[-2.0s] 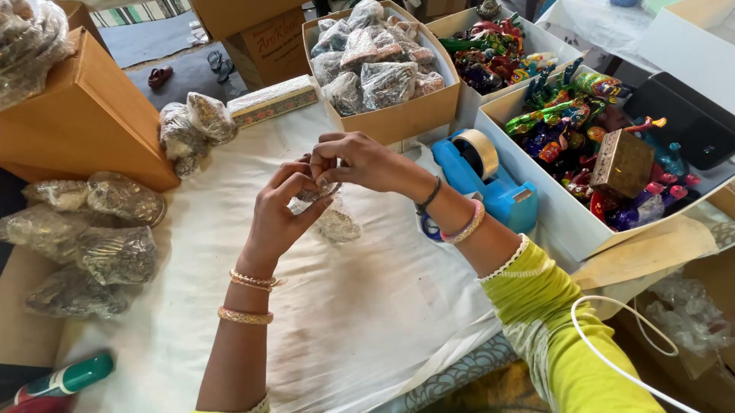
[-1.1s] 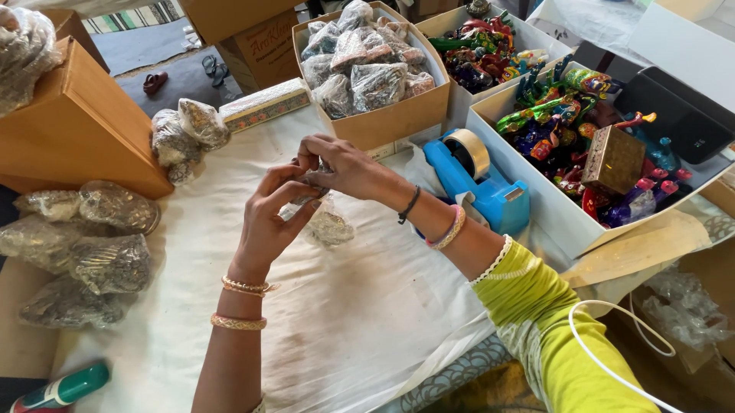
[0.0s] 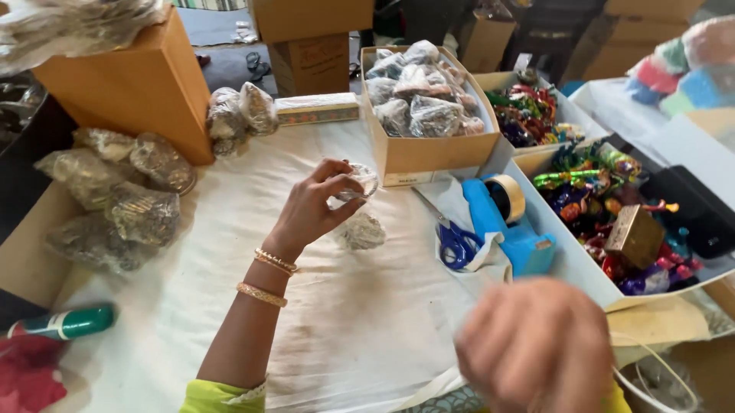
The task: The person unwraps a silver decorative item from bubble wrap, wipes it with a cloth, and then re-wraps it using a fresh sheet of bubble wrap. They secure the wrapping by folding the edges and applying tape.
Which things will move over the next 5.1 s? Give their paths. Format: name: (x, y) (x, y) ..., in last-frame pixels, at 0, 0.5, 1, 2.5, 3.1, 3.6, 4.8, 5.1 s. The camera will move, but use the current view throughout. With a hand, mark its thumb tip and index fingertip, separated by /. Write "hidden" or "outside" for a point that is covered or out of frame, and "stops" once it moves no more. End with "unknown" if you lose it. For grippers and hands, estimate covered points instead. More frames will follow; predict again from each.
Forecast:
bubble-wrapped silver ornament: (358, 213) (360, 207) (364, 209) (372, 209) (375, 208) (371, 208) (373, 211) (375, 214)
strip of clear tape: hidden hidden hidden (542, 218) (550, 233) (562, 245) (376, 184) (378, 188)
left hand: (363, 199)/(360, 189) (364, 195)/(362, 185) (369, 200)/(366, 190) (373, 205)/(371, 194) (373, 206)/(373, 195) stops
right hand: (566, 393)/(553, 387) (610, 408)/(597, 392) (560, 396)/(558, 369) (547, 225)/(553, 224) (559, 233)/(559, 232) (560, 250)/(568, 245) (379, 180)/(386, 176) (378, 186)/(385, 182)

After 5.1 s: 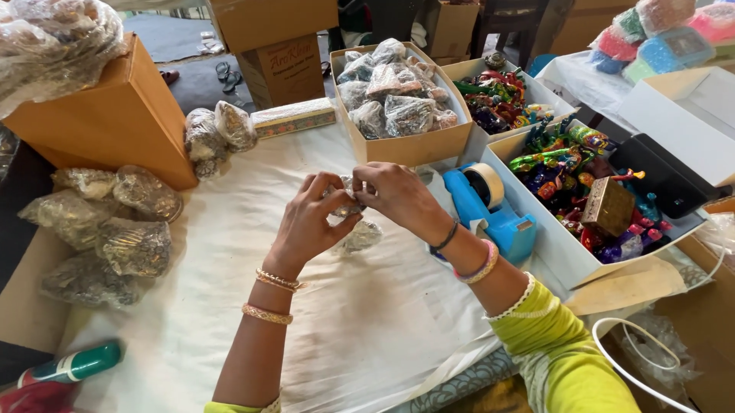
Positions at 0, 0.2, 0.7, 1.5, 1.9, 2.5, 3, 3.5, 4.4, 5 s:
bubble-wrapped silver ornament: (354, 221) (355, 221) (344, 220) (343, 218) (339, 219) (331, 207) (325, 200) (341, 200) (352, 196) (352, 194)
left hand: (356, 216)/(351, 203) (356, 215)/(353, 204) (346, 200)/(336, 186) (340, 193)/(341, 180) (341, 225)/(345, 199) (308, 196)/(315, 185) (316, 202)/(335, 210) (321, 205)/(334, 207) (334, 215)/(332, 199) (331, 212)/(324, 209)
right hand: (354, 193)/(361, 188) (353, 192)/(357, 180) (349, 196)/(355, 186) (352, 187)/(350, 186) (353, 181)/(344, 180) (357, 190)/(343, 176) (350, 202)/(343, 198) (363, 188)/(344, 187) stops

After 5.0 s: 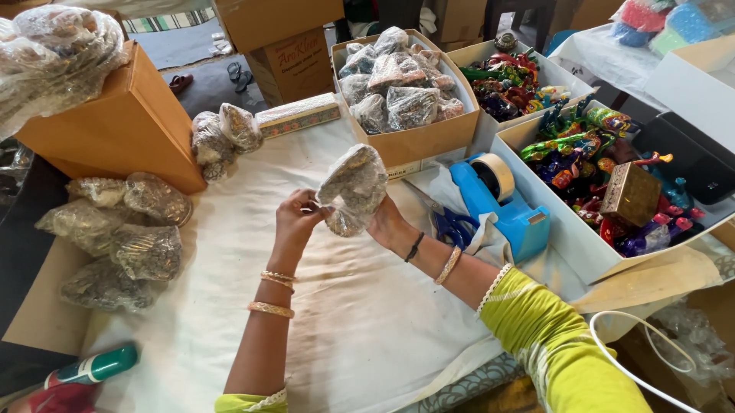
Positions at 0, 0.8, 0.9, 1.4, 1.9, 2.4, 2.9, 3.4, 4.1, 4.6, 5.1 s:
bubble-wrapped silver ornament: (353, 189) (345, 189) (341, 187) (333, 181) (261, 172) (198, 198) (194, 200) (199, 204) (192, 201) (172, 197) (181, 198)
left hand: (331, 208)/(325, 206) (336, 210)/(333, 213) (336, 210)/(336, 210) (332, 205)/(329, 193) (256, 202)/(250, 207) (207, 225)/(200, 229) (206, 223)/(188, 232) (204, 228)/(176, 229) (262, 221)/(244, 213) (250, 216)/(218, 210) (257, 215)/(239, 209)
right hand: (369, 181)/(351, 179) (374, 171)/(349, 175) (372, 171)/(349, 175) (367, 172)/(341, 175) (358, 182)/(346, 190) (357, 186)/(347, 195) (357, 188)/(348, 196) (355, 189)/(348, 196) (351, 193)/(346, 199) (349, 197)/(346, 202) (347, 201)/(346, 206)

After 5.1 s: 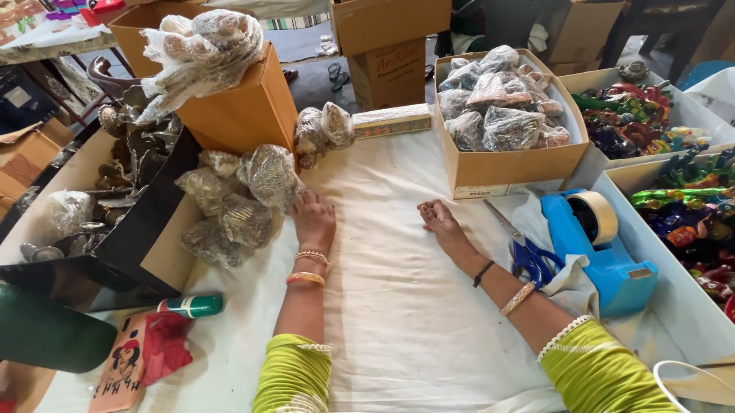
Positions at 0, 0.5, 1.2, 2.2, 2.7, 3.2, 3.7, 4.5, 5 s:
left hand: (334, 204)/(320, 196) (371, 242)/(361, 211) (413, 320)/(431, 302) (153, 207)/(148, 194) unknown
right hand: (421, 208)/(419, 212) (405, 232)/(405, 226) (405, 232)/(406, 227) (412, 236)/(414, 228) stops

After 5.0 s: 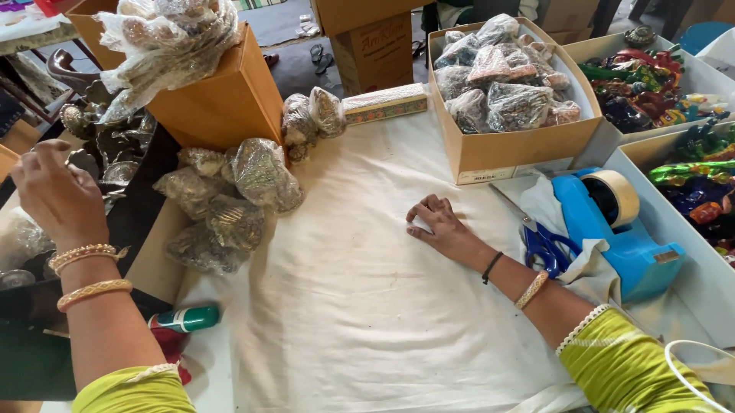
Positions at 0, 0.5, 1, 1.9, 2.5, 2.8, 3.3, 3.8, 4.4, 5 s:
silver scalloped pedestal dish: (83, 174) (88, 191) (45, 134) (372, 175) (389, 211) (392, 215) (393, 215) (394, 213) (394, 212) (393, 218)
white wiping cloth: (587, 263) (587, 263) (587, 263) (587, 263) (526, 216) (533, 214) (566, 210) (538, 177) (462, 226) (455, 180)
left hand: (61, 171)/(65, 162) (87, 202)/(67, 188) (23, 175)/(7, 149) (345, 188)/(338, 157) (370, 211)/(362, 185) (373, 213)/(367, 187) (374, 213)/(368, 188) (374, 211)/(368, 195) (374, 210)/(368, 195) (380, 211)/(374, 193)
right hand: (407, 231)/(411, 221) (407, 232)/(410, 221) (407, 235)/(409, 220) (422, 230)/(420, 215) (511, 173)/(510, 173) (518, 172)/(513, 172) (555, 118)/(552, 106) (606, 68)/(615, 61) (462, 244)/(440, 215) (437, 180)/(443, 166)

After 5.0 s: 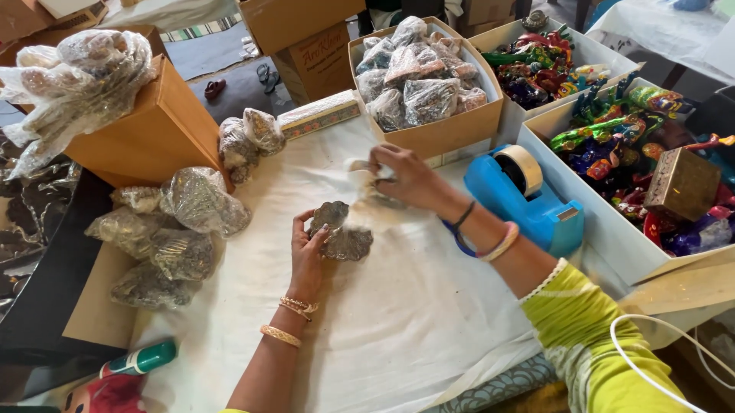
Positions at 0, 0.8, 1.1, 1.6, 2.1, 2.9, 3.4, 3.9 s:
silver scalloped pedestal dish: (341, 232) (354, 234) (345, 224) (334, 232) (350, 258) (342, 250) (325, 230) (343, 187)
white wiping cloth: (373, 189) (370, 197) (391, 184) (415, 196) (328, 242) (332, 200) (377, 247) (376, 233)
left hand: (327, 227)/(319, 211) (348, 236)/(335, 200) (326, 226)/(320, 207) (299, 218)/(304, 214) (310, 221)/(326, 216) (304, 218)/(320, 217) (282, 218)/(297, 218) (345, 224)/(324, 207)
right hand: (372, 189)/(374, 174) (351, 198)/(362, 203) (394, 149)/(386, 148) (403, 205)/(404, 188) (354, 249)/(343, 245) (342, 220)/(336, 199) (359, 261)/(347, 238) (362, 220)/(356, 196)

